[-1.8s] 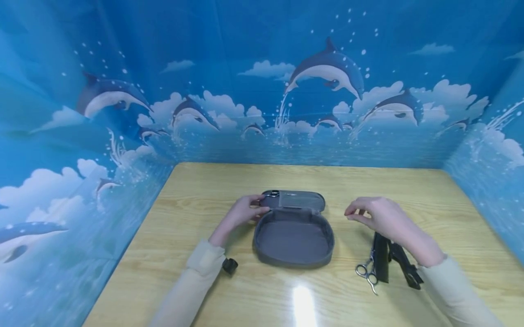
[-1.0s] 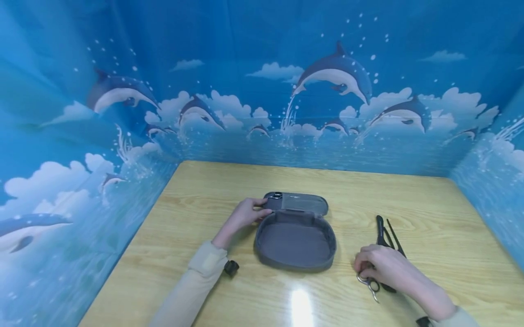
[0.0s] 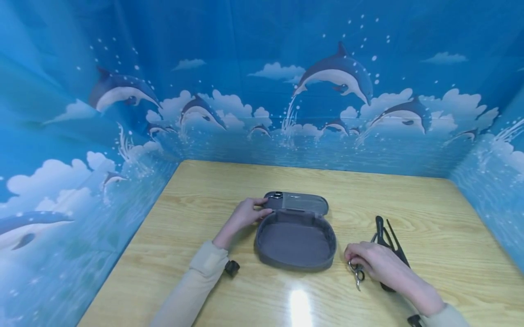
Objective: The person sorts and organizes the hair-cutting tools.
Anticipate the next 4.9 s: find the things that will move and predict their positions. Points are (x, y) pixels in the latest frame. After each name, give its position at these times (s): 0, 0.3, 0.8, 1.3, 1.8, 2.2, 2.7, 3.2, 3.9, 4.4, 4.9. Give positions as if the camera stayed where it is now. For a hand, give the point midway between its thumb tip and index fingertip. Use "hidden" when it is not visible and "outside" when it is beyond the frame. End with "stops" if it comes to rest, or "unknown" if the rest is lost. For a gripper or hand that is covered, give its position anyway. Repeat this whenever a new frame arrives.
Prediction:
silver hair scissors: (362, 261) (362, 256) (351, 239) (317, 228) (310, 229) (306, 226) (303, 214) (301, 213) (282, 195) (255, 194) (253, 200)
left hand: (269, 204) (267, 203) (280, 199) (311, 222) (308, 223) (305, 221) (291, 207) (286, 205) (264, 187) (236, 186) (232, 191)
right hand: (347, 263) (347, 256) (339, 232) (313, 219) (307, 217) (304, 216) (315, 216) (314, 216) (296, 191) (289, 192) (282, 203)

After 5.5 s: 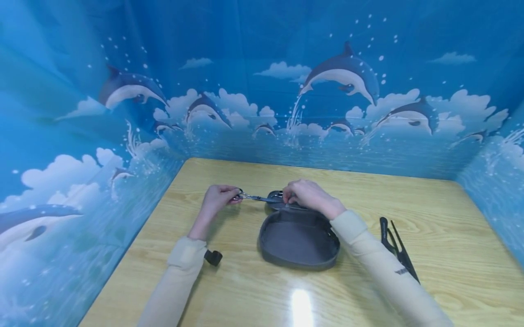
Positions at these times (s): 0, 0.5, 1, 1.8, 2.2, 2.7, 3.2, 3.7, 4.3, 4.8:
silver hair scissors: (257, 198) (264, 201) (272, 203) (279, 203) (280, 202) (281, 202) stops
left hand: (237, 190) (249, 196) (260, 201) (267, 201) (269, 200) (266, 200) (273, 201) (278, 202) (274, 200) (277, 203)

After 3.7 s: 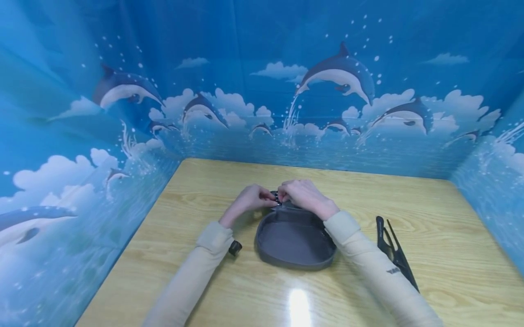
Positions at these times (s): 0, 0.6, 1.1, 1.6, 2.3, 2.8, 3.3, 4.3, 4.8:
right hand: (281, 200) (282, 201) (284, 204) (288, 204) (326, 197) (368, 206) (386, 230) (390, 242) (392, 240)

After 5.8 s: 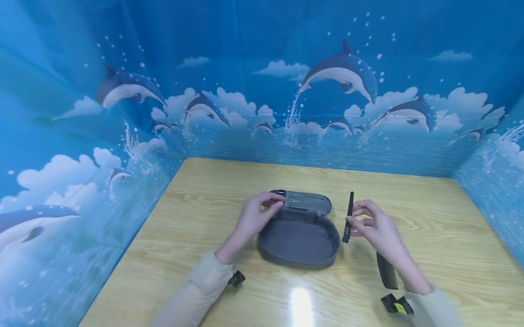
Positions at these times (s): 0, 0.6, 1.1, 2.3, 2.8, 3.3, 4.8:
black hair clip: (349, 217) (317, 222) (316, 222) (300, 213) (293, 230) (297, 232) (297, 224)
left hand: (283, 201) (306, 222) (308, 228) (291, 218) (287, 228) (288, 234) (286, 215)
right hand: (348, 213) (317, 220) (318, 221) (330, 227) (330, 232) stops

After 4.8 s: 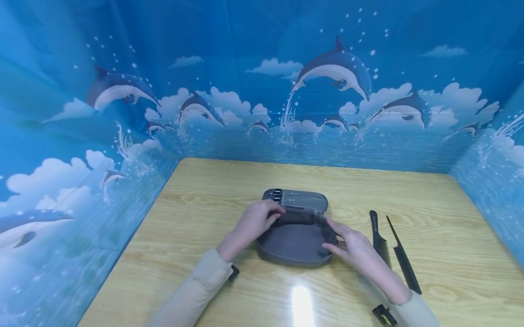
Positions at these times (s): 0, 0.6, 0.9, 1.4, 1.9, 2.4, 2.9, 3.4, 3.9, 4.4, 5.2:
black tail comb: (401, 255) (401, 255) (401, 255) (401, 255) (395, 251) (396, 252) (397, 254) (394, 255) (395, 248) (381, 229) (348, 226)
left hand: (282, 214) (265, 213) stops
right hand: (326, 230) (336, 224) (365, 227) (400, 247) (398, 250) (398, 252) (398, 253) (395, 251) (400, 241) (388, 223) (357, 220)

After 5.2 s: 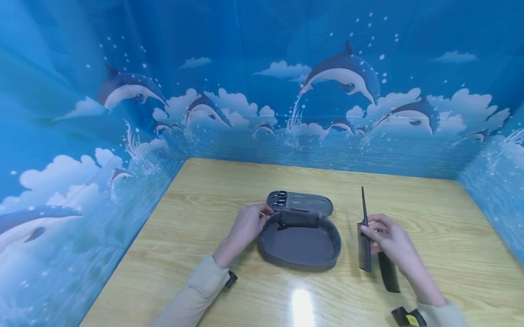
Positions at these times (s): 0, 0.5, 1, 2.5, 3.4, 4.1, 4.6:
black tail comb: (364, 229) (348, 228) (337, 225) (316, 219) (305, 227) (301, 236) (302, 237)
left hand: (270, 216) (274, 214) (291, 222) (287, 216) (284, 226) (278, 235) (290, 235)
right hand: (362, 224) (347, 222) (332, 225) (336, 213) (338, 226) (329, 236) (327, 239)

